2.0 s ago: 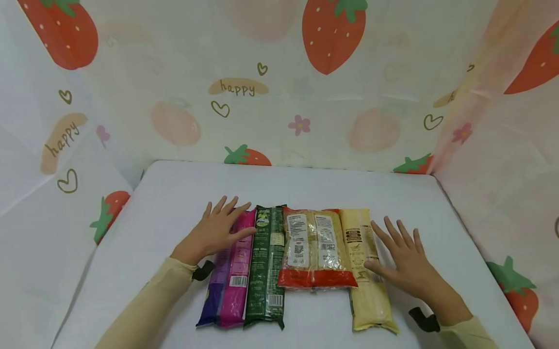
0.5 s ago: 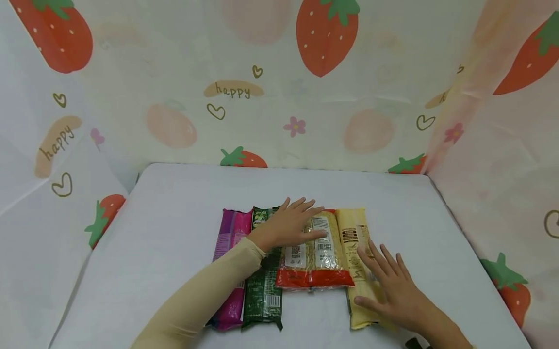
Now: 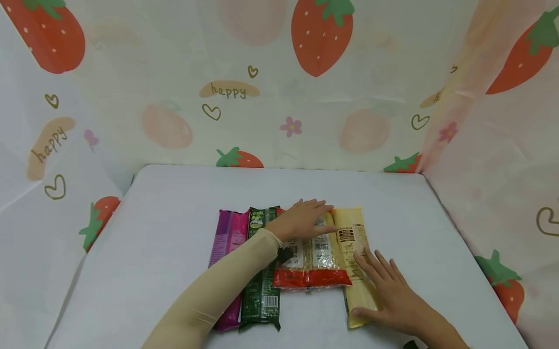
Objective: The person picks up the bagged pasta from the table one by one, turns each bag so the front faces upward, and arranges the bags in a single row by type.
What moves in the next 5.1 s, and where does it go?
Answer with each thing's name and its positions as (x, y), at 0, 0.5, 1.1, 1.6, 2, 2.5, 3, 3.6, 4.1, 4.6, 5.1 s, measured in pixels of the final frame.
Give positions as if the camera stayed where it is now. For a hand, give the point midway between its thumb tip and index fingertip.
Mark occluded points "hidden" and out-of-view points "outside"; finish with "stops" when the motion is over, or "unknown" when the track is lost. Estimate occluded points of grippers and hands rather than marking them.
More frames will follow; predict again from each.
yellow spaghetti bag: (358, 265) (358, 265) (357, 265) (356, 264) (357, 263) (358, 261) (356, 252) (341, 244) (333, 245) (325, 238) (320, 235)
left hand: (328, 215) (337, 215) (334, 213) (332, 217) (331, 216) (331, 211) (328, 206) (317, 200) (309, 200) (301, 195) (289, 188)
right hand: (343, 274) (341, 281) (342, 282) (345, 282) (346, 280) (351, 277) (350, 270) (341, 261) (337, 258) (333, 250) (334, 247)

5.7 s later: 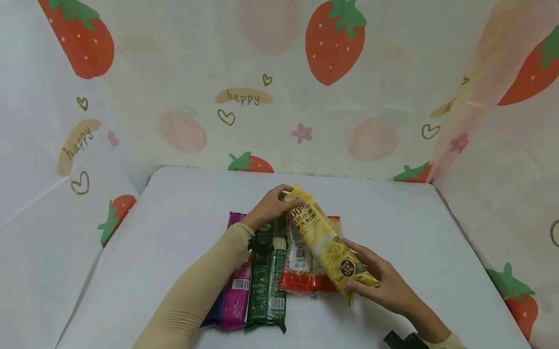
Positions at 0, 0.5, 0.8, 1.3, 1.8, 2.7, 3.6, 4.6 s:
yellow spaghetti bag: (326, 239) (326, 239) (328, 234) (330, 231) (332, 230) (350, 226) (360, 220) (363, 214)
left hand: (294, 195) (292, 192) (289, 190) (293, 191) (303, 198) (329, 195) (340, 197) (346, 201)
right hand: (337, 254) (335, 250) (340, 245) (342, 243) (341, 244) (355, 246) (361, 235) (364, 226)

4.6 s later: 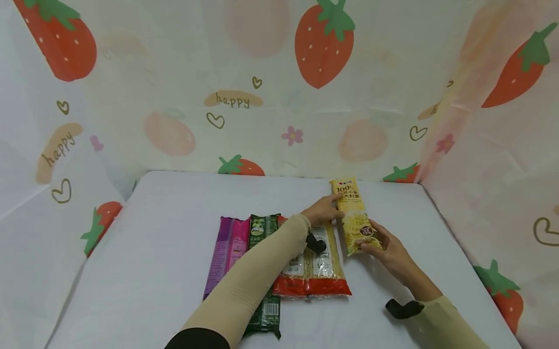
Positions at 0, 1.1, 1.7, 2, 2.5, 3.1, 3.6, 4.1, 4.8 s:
left hand: (337, 202) (333, 205) (310, 209) (300, 212) (291, 219) (292, 223) (294, 225) (294, 227) (298, 227)
right hand: (355, 227) (358, 234) (357, 234) (353, 235) (329, 243) (306, 266) (303, 270) (308, 267) (310, 271)

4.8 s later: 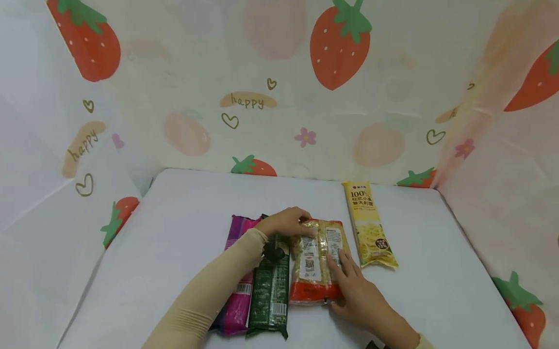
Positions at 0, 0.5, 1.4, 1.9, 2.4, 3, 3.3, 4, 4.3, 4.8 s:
red and clear pasta bag: (321, 260) (322, 260) (325, 246) (331, 251) (332, 245) (329, 236) (327, 234) (323, 229) (316, 226) (307, 227)
left hand: (308, 228) (311, 225) (313, 205) (309, 214) (303, 213) (289, 207) (287, 212) (290, 210) (284, 203) (280, 199)
right hand: (320, 273) (308, 275) (323, 258) (333, 243) (340, 237) (342, 230) (338, 228) (335, 223) (329, 227) (323, 233)

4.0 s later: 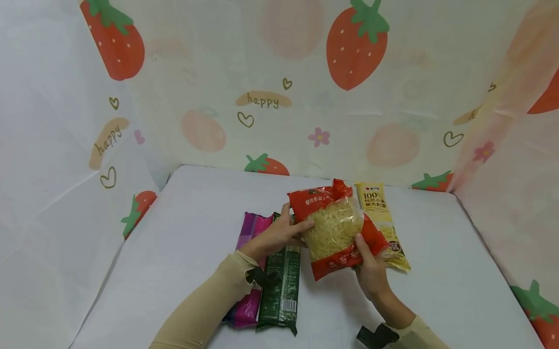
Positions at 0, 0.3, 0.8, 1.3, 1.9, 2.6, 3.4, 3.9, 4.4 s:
red and clear pasta bag: (335, 229) (328, 225) (319, 226) (307, 226) (295, 220) (272, 202) (254, 190) (250, 187) (249, 187)
left hand: (302, 208) (296, 201) (293, 198) (287, 196) (272, 197) (255, 184) (241, 177) stops
right hand: (347, 223) (341, 226) (335, 233) (324, 239) (310, 228) (287, 204) (268, 195) (263, 195) (263, 196)

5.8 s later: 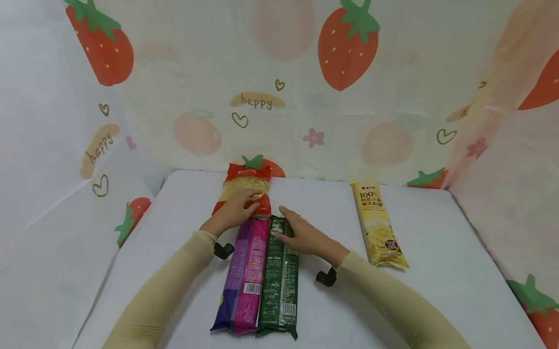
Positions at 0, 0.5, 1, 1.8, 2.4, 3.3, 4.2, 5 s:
dark green spaghetti bag: (281, 275) (281, 275) (281, 275) (281, 274) (282, 276) (291, 278) (300, 262) (307, 253)
left hand: (259, 196) (280, 210) (283, 220) (283, 223) (283, 226) (288, 226) (287, 206) (290, 208)
right hand: (274, 218) (282, 242) (281, 272) (274, 292) (276, 294) (286, 295) (302, 277) (308, 262)

